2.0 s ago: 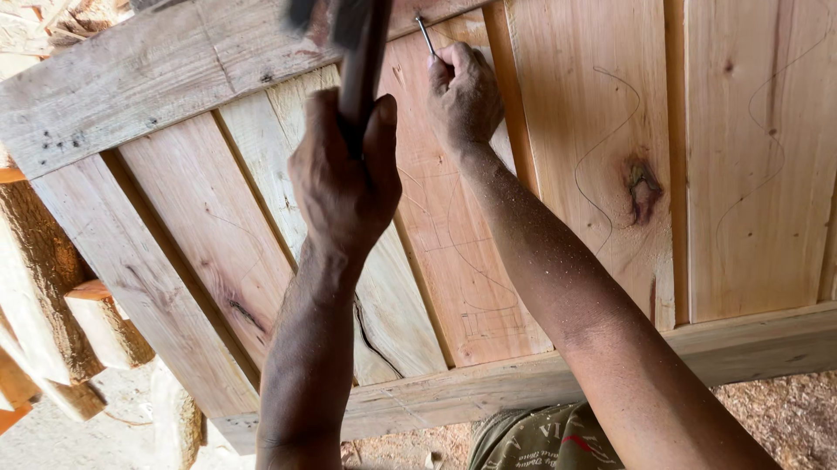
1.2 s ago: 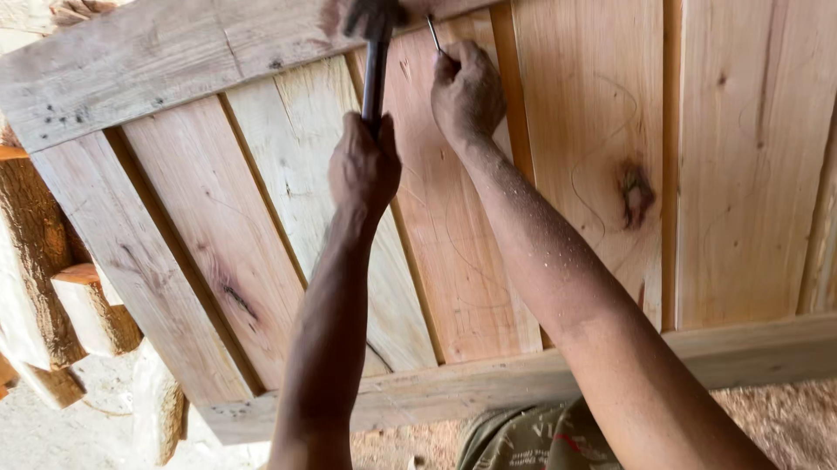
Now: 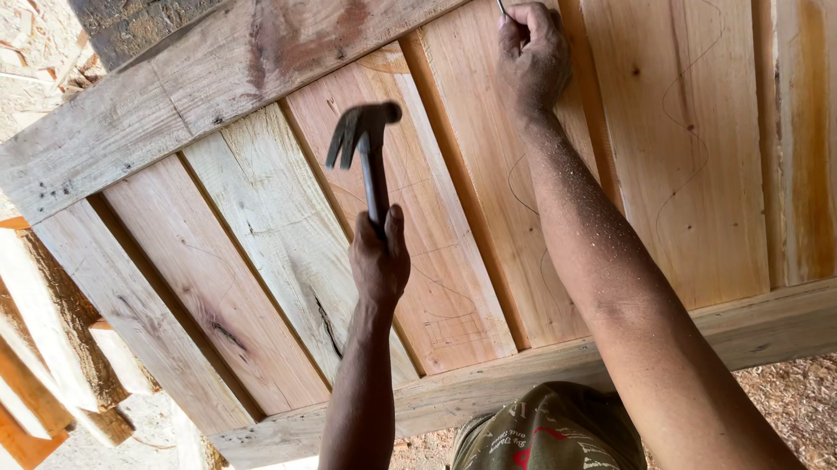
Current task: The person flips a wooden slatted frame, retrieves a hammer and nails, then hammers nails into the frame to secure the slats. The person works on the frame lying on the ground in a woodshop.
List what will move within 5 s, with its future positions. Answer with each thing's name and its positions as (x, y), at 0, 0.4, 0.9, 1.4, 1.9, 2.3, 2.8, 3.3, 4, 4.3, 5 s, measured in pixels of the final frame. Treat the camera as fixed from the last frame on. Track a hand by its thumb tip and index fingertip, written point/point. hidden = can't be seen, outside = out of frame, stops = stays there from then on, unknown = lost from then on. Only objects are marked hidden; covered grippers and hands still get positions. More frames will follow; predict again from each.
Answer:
claw hammer: (373, 176) (328, 81) (378, 69) (391, 155) (396, 91) (393, 17) (456, 16) (449, 9) (467, 28) (412, 23) (404, 107)
long steel nail: (502, 9) (498, 11) (496, 16) (497, 12) (498, 8) (497, 8) (493, 3) (494, 6) (488, 9) (489, 20) hidden
left hand: (397, 208)/(387, 228) (445, 127)/(424, 120) (445, 87)/(424, 81) (415, 183)/(413, 202) (423, 137)/(413, 162) (450, 74)/(432, 59) (466, 48)/(451, 70) (464, 39)/(445, 55) (472, 50)/(444, 55) (454, 58)/(433, 64) (431, 146)/(413, 157)
right hand: (505, 19)/(508, 20) (503, 21)/(508, 26) (506, 20)/(509, 25) (511, 5)/(512, 19) (504, 15)/(511, 22) (502, 18)/(508, 24) (503, 18)/(507, 29) (500, 21)/(504, 30) (499, 22)/(501, 30) (498, 25)/(500, 30) (525, 12)/(529, 23)

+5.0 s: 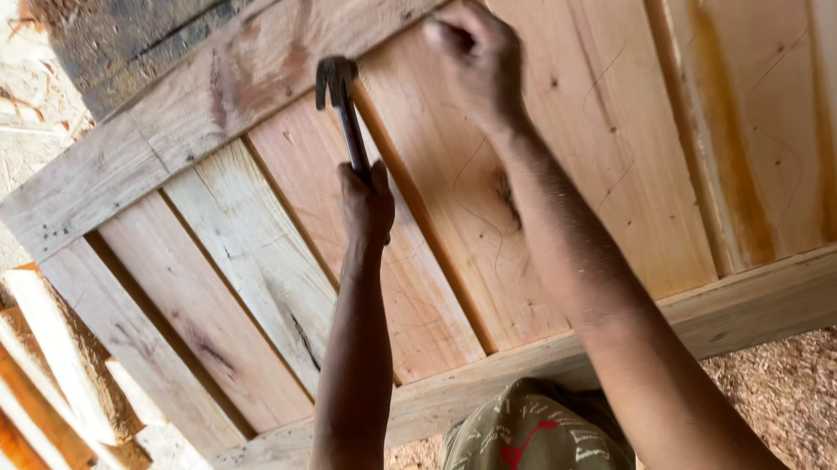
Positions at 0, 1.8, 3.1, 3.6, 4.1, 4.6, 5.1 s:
claw hammer: (351, 128) outside (454, 56) outside outside outside outside
left hand: (379, 162)/(366, 174) outside (485, 90)/(461, 114) (583, 0)/(552, 26) outside outside outside

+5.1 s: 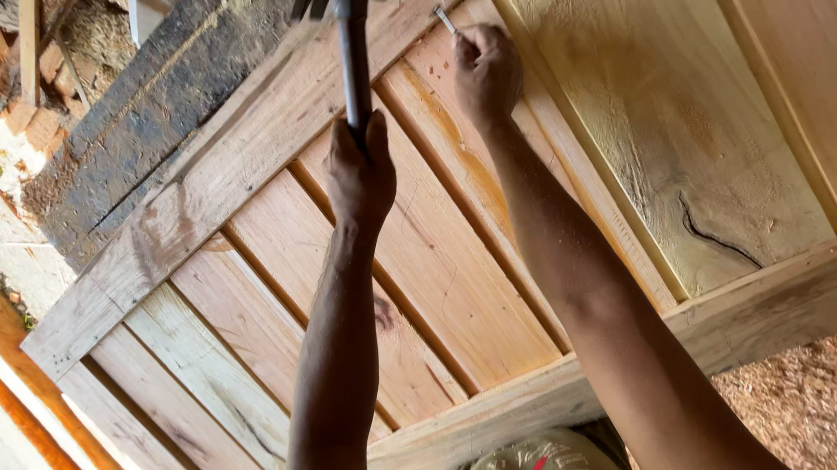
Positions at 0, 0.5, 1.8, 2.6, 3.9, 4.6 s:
claw hammer: (354, 65) (359, 41) (405, 316) (468, 348) (597, 395) (547, 369)
long steel nail: (447, 22) (443, 27) (412, 173) (667, 351) (629, 344) (628, 342)
left hand: (378, 117)/(371, 135) (386, 96)/(373, 109) (429, 345)/(412, 347) (475, 374)/(457, 374) (600, 412)/(575, 401) (542, 404)/(519, 399)
right hand: (457, 23)/(457, 34) (452, 31)/(457, 47) (437, 183)/(439, 174) (673, 364)/(679, 365) (643, 343)/(637, 350) (635, 347)/(638, 354)

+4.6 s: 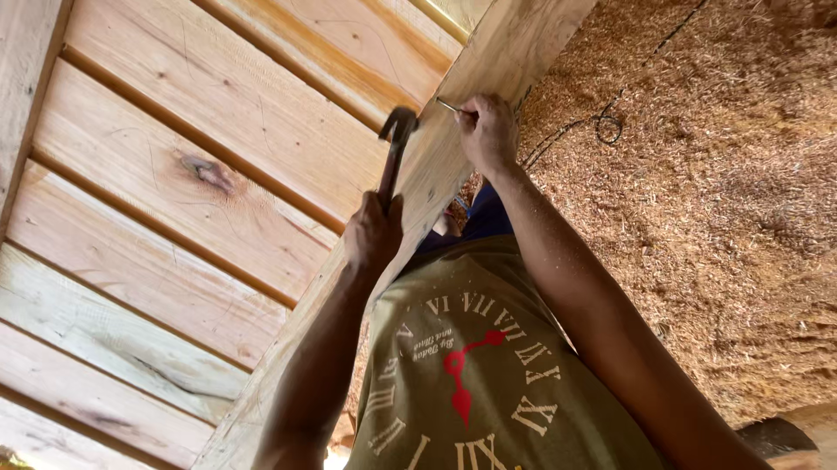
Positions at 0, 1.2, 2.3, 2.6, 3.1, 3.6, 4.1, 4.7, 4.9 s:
claw hammer: (392, 163) (460, 26) outside (458, 28) (343, 109) (285, 1) (293, 27) outside outside
long steel nail: (450, 106) outside outside outside outside outside outside outside outside
left hand: (400, 199)/(383, 207) (465, 65)/(441, 78) outside (450, 72)/(429, 86) (371, 125)/(367, 145) (319, 27)/(312, 48) (318, 32)/(317, 61) outside outside
right hand: (458, 109)/(464, 114) outside outside outside outside outside outside outside outside

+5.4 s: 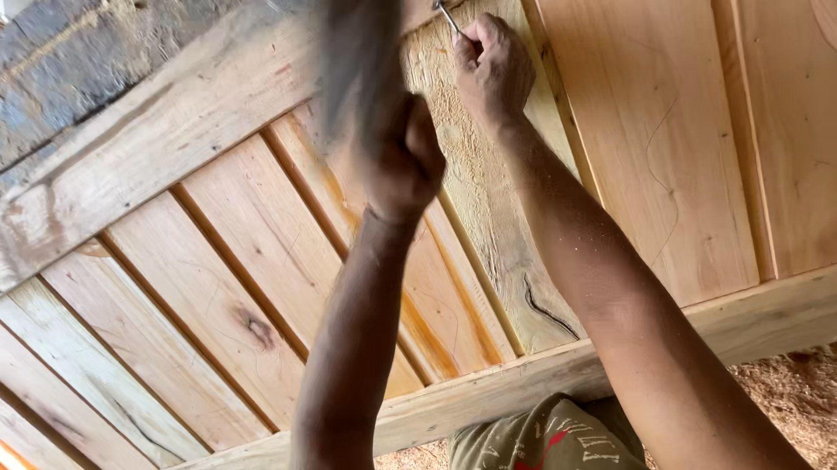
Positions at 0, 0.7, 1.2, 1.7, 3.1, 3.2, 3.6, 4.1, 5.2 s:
claw hammer: (366, 65) (379, 64) (364, 105) (357, 101) outside outside outside (446, 75) (623, 354)
long steel nail: (449, 18) (451, 18) hidden hidden outside outside outside (635, 76) (687, 311)
left hand: (419, 86)/(400, 94) (394, 114)/(379, 131) (389, 135)/(382, 152) (387, 137)/(376, 156) outside outside/(505, 1) outside (468, 116)/(449, 132) (615, 393)/(588, 384)
right hand: (463, 30)/(467, 41) (458, 18)/(461, 30) (469, 8)/(471, 15) outside outside outside outside unknown

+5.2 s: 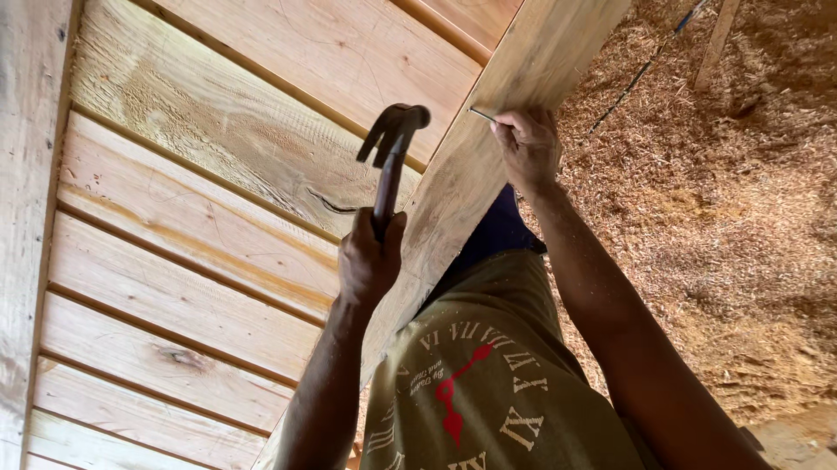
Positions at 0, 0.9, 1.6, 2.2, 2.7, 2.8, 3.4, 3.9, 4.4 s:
claw hammer: (388, 180) (440, 125) (400, 173) (443, 166) (375, 198) (377, 201) (460, 57) (508, 33) (511, 42)
long steel nail: (484, 115) (481, 115) (481, 116) (469, 118) (458, 121) (465, 97) (532, 19) (533, 20) (548, 9)
left hand: (401, 216)/(383, 224) (444, 174)/(423, 182) (412, 206)/(398, 221) (443, 175)/(427, 177) (387, 227)/(370, 236) (391, 227)/(375, 239) (472, 98)/(452, 119) (517, 69)/(492, 84) (514, 76)/(489, 88)
right hand: (492, 119)/(498, 124) (491, 117)/(494, 122) (492, 121)/(496, 123) (487, 122)/(491, 124) (477, 124)/(485, 129) (491, 101)/(498, 104) (548, 18)/(554, 29) (549, 21)/(552, 26) (559, 6)/(561, 10)

